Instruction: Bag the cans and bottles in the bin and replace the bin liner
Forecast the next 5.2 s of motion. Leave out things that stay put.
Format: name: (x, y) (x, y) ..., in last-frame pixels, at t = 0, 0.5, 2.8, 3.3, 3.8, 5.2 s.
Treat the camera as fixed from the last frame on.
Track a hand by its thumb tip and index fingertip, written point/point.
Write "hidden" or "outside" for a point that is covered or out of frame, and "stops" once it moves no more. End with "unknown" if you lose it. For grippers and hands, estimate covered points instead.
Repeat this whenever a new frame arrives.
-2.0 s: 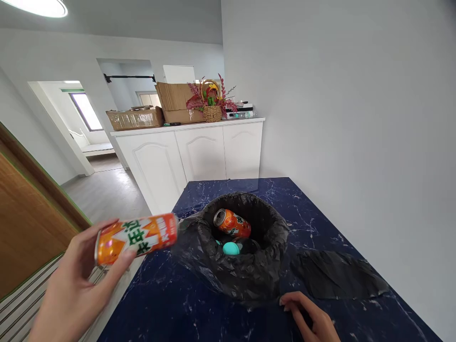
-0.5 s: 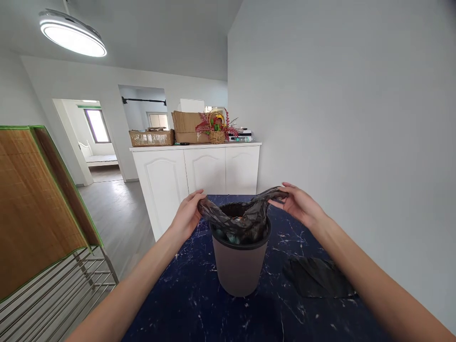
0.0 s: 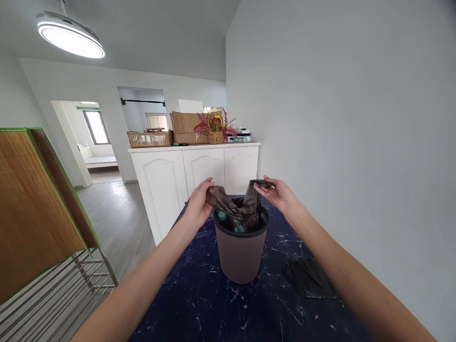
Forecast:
black trash bag with cans and bottles: (239, 211) (239, 200) (186, 335) (193, 335) outside (201, 337)
left hand: (215, 183)/(212, 176) (209, 166)/(210, 168) unknown

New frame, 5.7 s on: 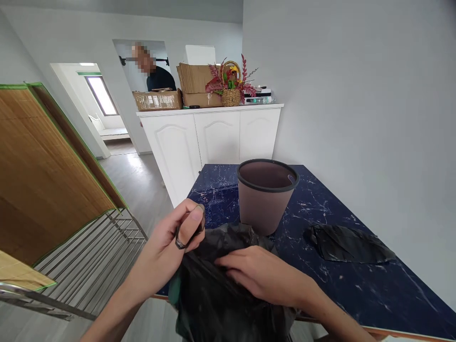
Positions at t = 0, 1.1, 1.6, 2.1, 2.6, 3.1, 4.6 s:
black trash bag with cans and bottles: (228, 287) (233, 286) (232, 287) (229, 286) (233, 283) (237, 275) (229, 248)
left hand: (200, 205)/(191, 238) (217, 199)/(213, 223) (217, 196)/(212, 218) (235, 217)/(234, 232) (225, 244)/(229, 241) (189, 199)/(185, 212) (203, 221)/(203, 229)
right hand: (228, 269)/(213, 271) (241, 220)/(231, 217) (230, 276)/(212, 288) (218, 260)/(218, 226) (229, 226)/(224, 230) (276, 199)/(264, 215) (245, 227)/(240, 200)

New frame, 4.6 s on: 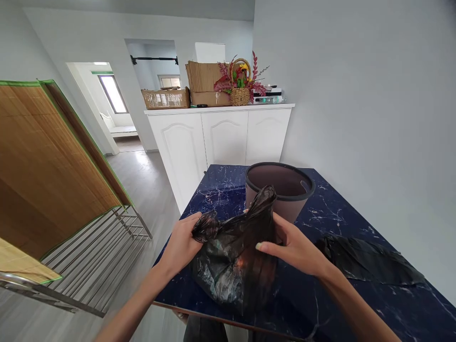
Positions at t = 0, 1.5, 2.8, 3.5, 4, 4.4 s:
black trash bag with cans and bottles: (237, 260) (225, 290) (221, 284) (222, 291) (221, 282) (220, 270)
left hand: (209, 228)/(208, 237) (224, 251)/(212, 202) (205, 239)/(206, 238) (202, 232)/(210, 252) (211, 222)/(204, 235) (195, 219)/(202, 223)
right hand: (256, 239)/(249, 207) (214, 230)/(202, 222) (231, 237)/(209, 217) (225, 228)/(215, 203) (228, 235)/(208, 211) (247, 248)/(224, 236)

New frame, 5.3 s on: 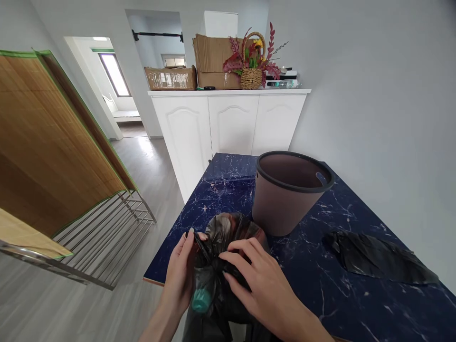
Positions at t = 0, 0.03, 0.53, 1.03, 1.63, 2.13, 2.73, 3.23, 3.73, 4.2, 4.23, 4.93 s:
black trash bag with cans and bottles: (227, 268) (226, 267) (277, 297) (394, 211) (342, 198) (346, 201) stops
empty black bin liner: (378, 257) (378, 257) (378, 257) (378, 257) (378, 257) (378, 257) (378, 257) (387, 264) (396, 332) outside outside outside
left hand: (197, 229)/(202, 238) (197, 230)/(202, 240) (195, 231)/(203, 237) (216, 243)/(213, 249) (218, 244)/(214, 249) (216, 246)/(213, 251) (215, 249)/(212, 252) (216, 248)/(213, 252) (231, 253)/(228, 253) (299, 302)/(277, 311) (296, 298)/(274, 307) (223, 266)/(216, 272)
right hand: (229, 274)/(220, 258) (229, 272)/(220, 262) (306, 277)/(308, 289) (433, 184)/(434, 189) (346, 187)/(343, 186) (367, 219)/(363, 210) (344, 262)/(343, 247) (344, 266)/(338, 249) (356, 279)/(330, 270) (335, 249)/(307, 229) (335, 251)/(310, 228) (324, 297)/(296, 280)

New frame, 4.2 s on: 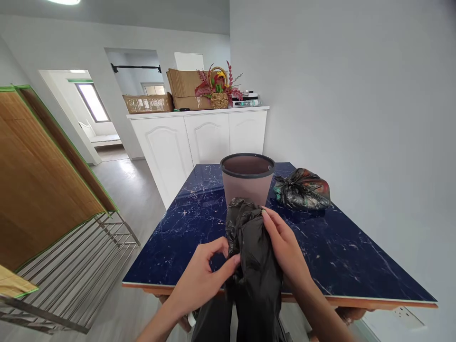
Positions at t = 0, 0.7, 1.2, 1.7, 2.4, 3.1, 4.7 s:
empty black bin liner: (254, 266) (218, 279) (228, 276) (217, 277) (205, 298) (200, 276) (180, 257)
left hand: (237, 252)/(225, 266) (184, 240)/(183, 253) (193, 267)/(187, 244) (156, 245)/(151, 237) (192, 267)/(191, 274) (139, 272)/(135, 273) (132, 213)/(152, 195)
right hand: (262, 215)/(256, 207) (266, 255)/(252, 253) (264, 256)/(257, 245) (271, 258)/(257, 243) (247, 260)/(243, 278) (282, 262)/(276, 267) (264, 256)/(261, 259)

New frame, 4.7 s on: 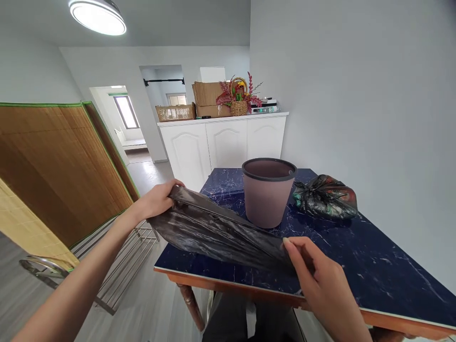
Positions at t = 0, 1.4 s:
empty black bin liner: (217, 235) (220, 213)
left hand: (170, 202)/(184, 189) (167, 178)/(177, 153)

